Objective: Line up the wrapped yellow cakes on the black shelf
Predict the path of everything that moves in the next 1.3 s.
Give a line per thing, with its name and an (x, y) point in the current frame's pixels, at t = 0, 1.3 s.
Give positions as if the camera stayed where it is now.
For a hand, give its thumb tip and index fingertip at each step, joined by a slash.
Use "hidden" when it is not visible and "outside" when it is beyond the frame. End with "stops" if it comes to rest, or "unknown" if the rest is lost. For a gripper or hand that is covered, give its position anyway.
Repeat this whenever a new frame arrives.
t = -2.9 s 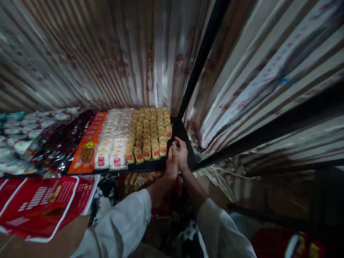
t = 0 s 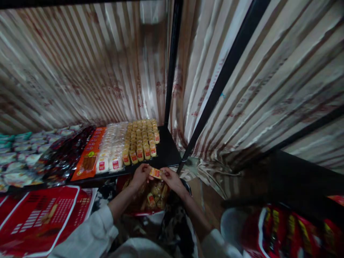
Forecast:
wrapped yellow cake: (155, 173) (159, 145)
left hand: (153, 167)/(151, 168) (157, 156)/(161, 151)
right hand: (160, 173)/(159, 172) (159, 144)/(162, 139)

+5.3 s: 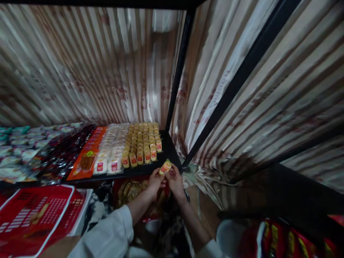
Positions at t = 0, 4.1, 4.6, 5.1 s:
wrapped yellow cake: (166, 168) (160, 151) stops
wrapped yellow cake: hidden (150, 185) (150, 187) (157, 178)
left hand: (165, 175)/(163, 170) (150, 184)/(150, 182) (148, 184)/(148, 180) (156, 178)/(158, 172)
right hand: (166, 171)/(169, 164) (153, 185)/(154, 183) (154, 186)/(154, 181) (158, 180)/(156, 174)

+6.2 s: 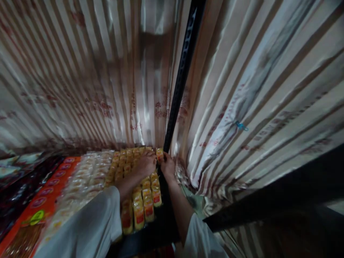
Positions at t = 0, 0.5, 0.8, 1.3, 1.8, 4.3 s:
left hand: (155, 159)/(159, 160) (153, 162)/(157, 164) (152, 163)/(157, 163) (152, 163)/(156, 160) (159, 202)/(167, 194) outside
right hand: (162, 156)/(162, 152) (158, 155)/(158, 152) (158, 156)/(158, 155) (157, 158)/(158, 154) (163, 178)/(162, 172) outside

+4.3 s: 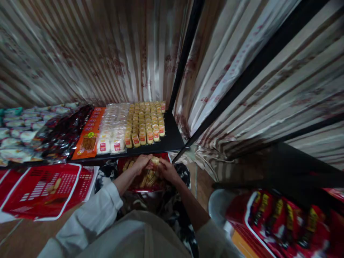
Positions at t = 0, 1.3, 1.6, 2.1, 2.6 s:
wrapped yellow cake: (155, 161) (169, 126) (171, 113) (167, 109) (166, 108)
left hand: (153, 155)/(154, 160) (168, 126)/(170, 123) (167, 114)/(170, 108) (168, 112)/(169, 112) (169, 111)/(169, 111)
right hand: (158, 164)/(154, 162) (171, 130)/(170, 124) (172, 114)/(173, 111) (168, 112)/(168, 109) (168, 112)/(167, 107)

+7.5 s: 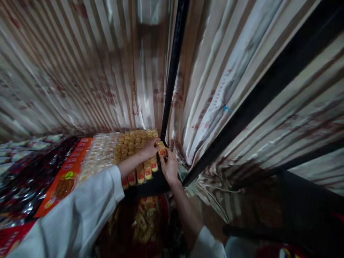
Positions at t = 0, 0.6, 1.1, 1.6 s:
wrapped yellow cake: (161, 149) (160, 142) stops
left hand: (158, 147)/(161, 141) (156, 141)/(160, 141) (153, 140)/(157, 139) (157, 143)/(159, 144)
right hand: (161, 155)/(164, 148) (160, 147)/(160, 143) (160, 145)/(159, 143) (159, 144)/(159, 139)

